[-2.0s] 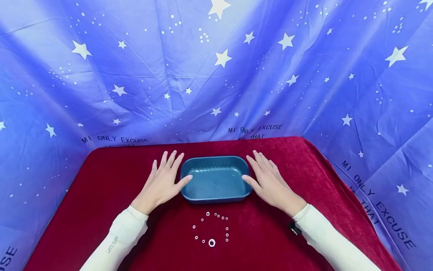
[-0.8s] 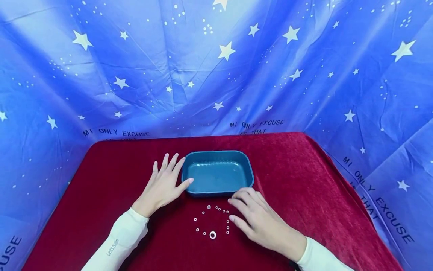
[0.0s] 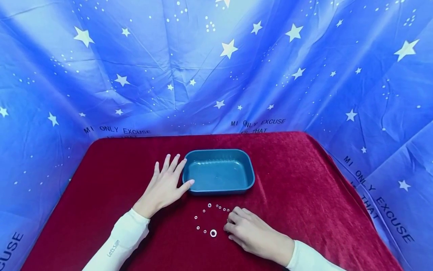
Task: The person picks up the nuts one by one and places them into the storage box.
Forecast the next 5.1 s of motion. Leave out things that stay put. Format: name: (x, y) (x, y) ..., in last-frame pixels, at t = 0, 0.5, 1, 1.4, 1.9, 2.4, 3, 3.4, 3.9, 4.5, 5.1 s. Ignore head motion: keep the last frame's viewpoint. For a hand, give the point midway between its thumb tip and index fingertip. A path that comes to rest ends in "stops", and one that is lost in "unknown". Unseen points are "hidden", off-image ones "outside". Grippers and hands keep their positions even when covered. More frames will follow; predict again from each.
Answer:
right hand: (233, 236) (234, 235) (235, 233) (235, 206) (234, 175) (230, 174) (227, 172) (236, 167) (249, 166) stops

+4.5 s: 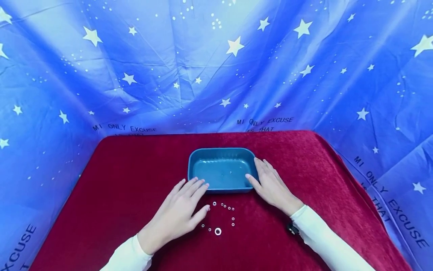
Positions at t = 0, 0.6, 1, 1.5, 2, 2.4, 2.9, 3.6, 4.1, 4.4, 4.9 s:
left hand: (214, 196) (225, 216) (225, 230) (215, 230) (211, 231) (215, 226) (218, 202) (219, 184) (222, 178) (223, 178) (225, 180)

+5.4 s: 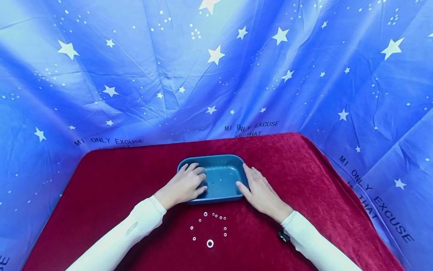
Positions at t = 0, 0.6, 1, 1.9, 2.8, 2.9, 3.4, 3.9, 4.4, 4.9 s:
left hand: (211, 184) (197, 180) (190, 180) (189, 180) stops
right hand: (247, 175) (247, 174) (246, 175) (244, 197) (236, 233) (235, 235) (232, 238) (233, 239) (234, 231) (234, 203)

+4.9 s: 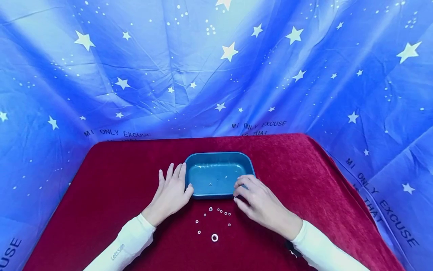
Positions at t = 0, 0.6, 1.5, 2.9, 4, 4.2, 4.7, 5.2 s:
left hand: (194, 174) (193, 174) (193, 174) (193, 174) (193, 174) (193, 175) (194, 175) (199, 188)
right hand: (241, 200) (238, 183) (232, 175) (225, 173) (254, 174) stops

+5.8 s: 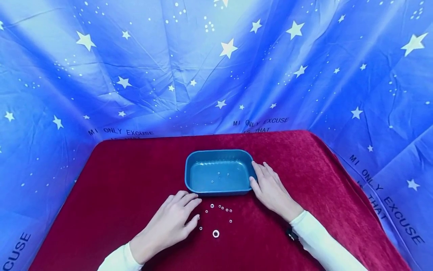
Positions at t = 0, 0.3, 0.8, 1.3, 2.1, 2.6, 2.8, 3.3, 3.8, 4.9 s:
left hand: (205, 209) (203, 217) (202, 221) (203, 220) (207, 225) (213, 214) (215, 209) (216, 200) (214, 186) (216, 176)

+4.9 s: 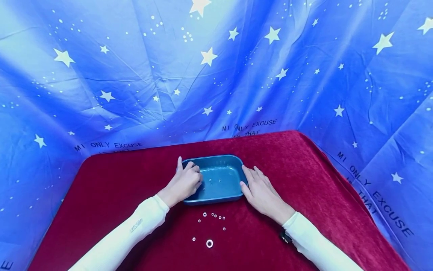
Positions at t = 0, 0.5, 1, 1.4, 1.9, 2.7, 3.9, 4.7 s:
left hand: (206, 183) (208, 181) (205, 180) (202, 181) (198, 182) (193, 186) (186, 186) (185, 184)

